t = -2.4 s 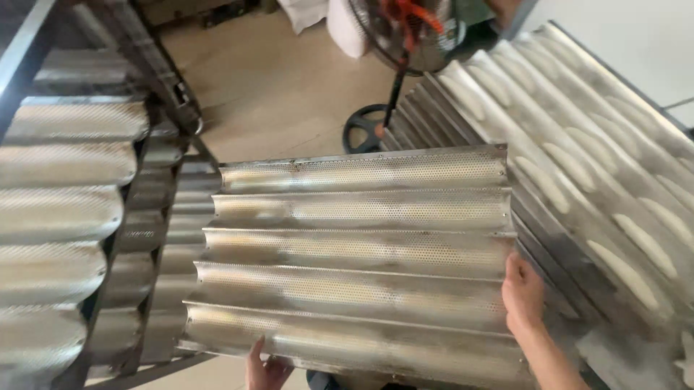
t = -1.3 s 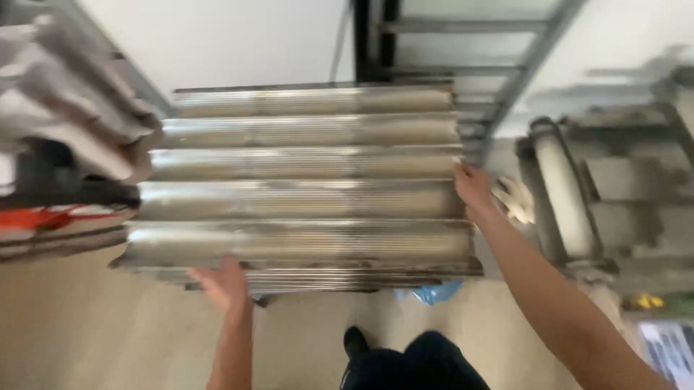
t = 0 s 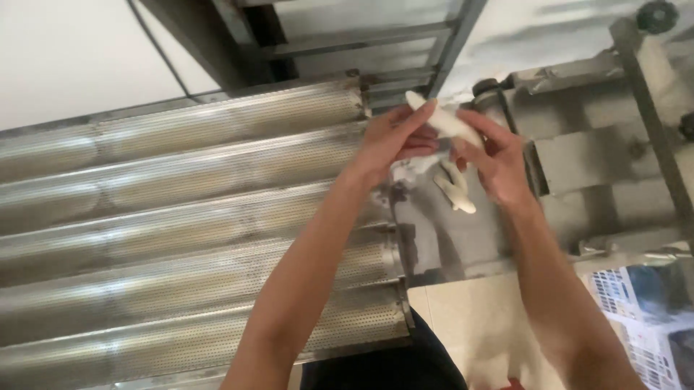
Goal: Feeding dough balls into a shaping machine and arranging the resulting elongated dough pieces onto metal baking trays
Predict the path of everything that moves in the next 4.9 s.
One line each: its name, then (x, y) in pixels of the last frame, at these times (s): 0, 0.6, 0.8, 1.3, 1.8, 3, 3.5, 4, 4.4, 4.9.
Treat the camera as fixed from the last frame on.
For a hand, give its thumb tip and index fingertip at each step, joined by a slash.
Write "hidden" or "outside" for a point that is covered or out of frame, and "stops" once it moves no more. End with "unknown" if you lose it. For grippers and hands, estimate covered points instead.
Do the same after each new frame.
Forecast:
elongated dough piece: (445, 119) (287, 112) (283, 113) (283, 113) (283, 113) (283, 113) (283, 113) (283, 113) hidden hidden
elongated dough piece: (455, 193) (455, 193) (455, 193) (457, 186) (371, 172) (289, 161) (289, 161) (289, 161) hidden hidden
elongated dough piece: (457, 175) (457, 175) (457, 175) (457, 175) (457, 175) (455, 173) (326, 201) (319, 209) hidden hidden
left hand: (432, 107)/(416, 111) (259, 105)/(250, 109) (247, 100)/(235, 106) (392, 138)/(391, 140) (374, 156)/(374, 153) (364, 151)/(363, 147) (300, 195)/(303, 188) (289, 208)/(269, 201) (641, 233)/(625, 221) outside
right hand: (459, 137)/(463, 114) (320, 105)/(311, 91) (448, 137)/(451, 131) (458, 186)/(464, 185) (404, 168)/(389, 163) (457, 170)/(456, 167) (336, 210)/(326, 185) (378, 212)/(369, 191) outside outside

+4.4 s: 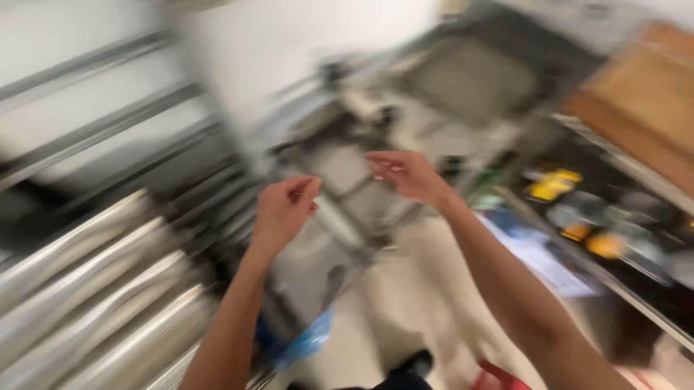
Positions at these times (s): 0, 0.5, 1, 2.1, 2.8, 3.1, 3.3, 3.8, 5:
left hand: (315, 185)/(316, 184) outside outside outside outside outside outside outside outside
right hand: (375, 168)/(366, 156) outside outside outside outside outside outside outside outside

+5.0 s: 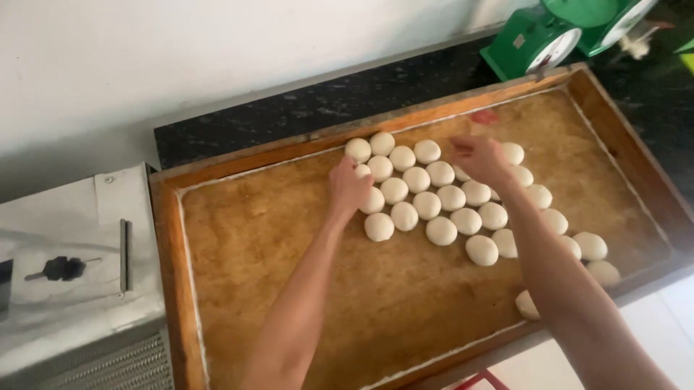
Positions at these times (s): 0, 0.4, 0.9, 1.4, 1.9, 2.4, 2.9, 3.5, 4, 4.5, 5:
dough ball: (361, 171) (329, 178) (337, 170) (57, 389) (28, 345) (0, 345) outside hidden hidden hidden hidden
dough ball: (358, 149) (358, 149) (347, 150) (27, 359) outside outside hidden hidden hidden hidden hidden
dough ball: hidden (422, 151) (412, 131) outside hidden hidden hidden hidden hidden hidden hidden
left hand: (371, 176)/(357, 170) (315, 148)/(320, 161) (357, 158)/(337, 150) outside/(33, 345) outside outside outside/(13, 374) outside outside unknown
right hand: (446, 161)/(448, 141) (416, 166)/(414, 144) (415, 116)/(403, 118) (5, 324)/outside outside outside outside outside outside outside unknown

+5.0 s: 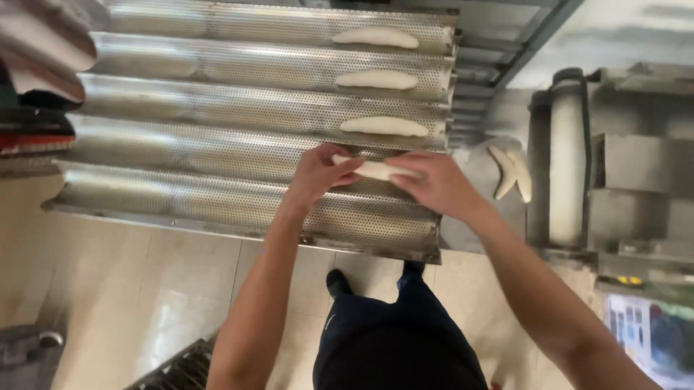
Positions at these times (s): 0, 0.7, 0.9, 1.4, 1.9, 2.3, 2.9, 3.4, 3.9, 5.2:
elongated dough piece: (522, 173) (513, 166) (519, 140) (300, 39) (273, 34) stops
elongated dough piece: hidden hidden hidden hidden (491, 146) (516, 163) (375, 73) (270, 76) stops
elongated dough piece: hidden hidden hidden hidden hidden hidden hidden (459, 130) (510, 178) (262, 113)
left hand: (363, 160)/(351, 154) (451, 132)/(437, 135) (465, 106)/(453, 107) (279, 19)/(284, 26) (247, 2)/(248, 13) (407, 58)/(407, 59) (356, 50)/(360, 59) (250, 59)/(243, 61) (401, 80)/(402, 74) (250, 106)/(237, 109)
right hand: (394, 179)/(387, 161) (508, 174)/(525, 168) (515, 139)/(527, 133) (309, 48)/(306, 24) (493, 67)/(495, 69) (511, 168)/(529, 168) (388, 85)/(387, 60) (337, 63)/(335, 48) (505, 185)/(524, 178) (304, 112)/(301, 99)

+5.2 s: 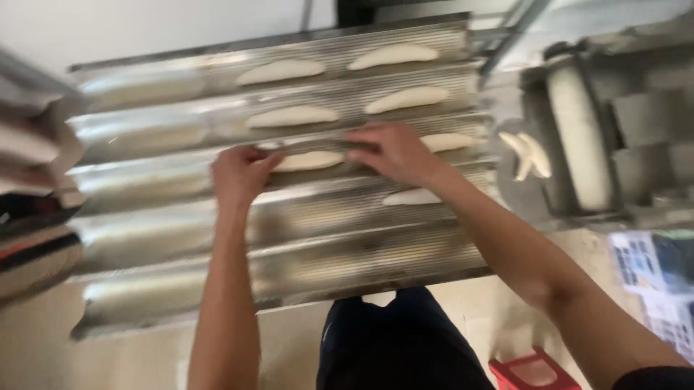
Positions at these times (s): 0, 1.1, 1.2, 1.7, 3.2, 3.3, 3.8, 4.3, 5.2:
elongated dough piece: (536, 154) (563, 106) (554, 115) (308, 225) (308, 220) (308, 220) (308, 220) hidden hidden
elongated dough piece: (518, 155) (518, 155) (518, 155) (518, 155) (501, 212) (480, 237) (481, 258) hidden hidden
left hand: (286, 156)/(267, 162) (565, 103)/(488, 83) (542, 109)/(480, 92) (289, 216)/(282, 210) (510, 215)/(484, 201) (473, 242)/(455, 227) (488, 239)/(451, 223) outside outside
right hand: (357, 150)/(350, 137) (580, 118)/(566, 106) (566, 128)/(546, 114) (328, 227)/(320, 211) (538, 221)/(521, 197) (506, 249)/(492, 219) (560, 244)/(548, 230) outside outside

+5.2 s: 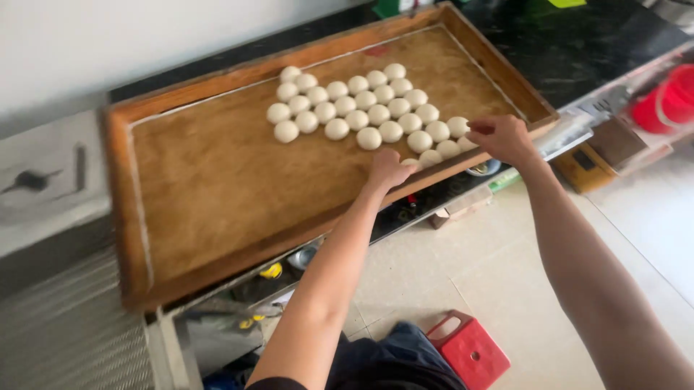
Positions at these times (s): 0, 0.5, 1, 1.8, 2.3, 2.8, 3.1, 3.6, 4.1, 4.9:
dough ball: (410, 165) (397, 163) (358, 137) (324, 147) (75, 231) outside outside outside hidden hidden
dough ball: (369, 139) (369, 139) (369, 139) (339, 134) (66, 204) outside outside outside hidden hidden
dough ball: (459, 127) (450, 120) (456, 98) (434, 82) (86, 141) outside hidden hidden hidden hidden
left hand: (418, 170)/(401, 167) (399, 167)/(394, 157) (370, 140)/(355, 133) (340, 129)/(330, 128) (35, 209)/(55, 195) outside outside outside outside (283, 136)/(270, 139)
right hand: (465, 136)/(469, 123) (441, 134)/(437, 117) (454, 105)/(449, 96) (424, 89)/(432, 71) (86, 150)/(70, 129) outside outside outside outside (379, 90)/(383, 82)

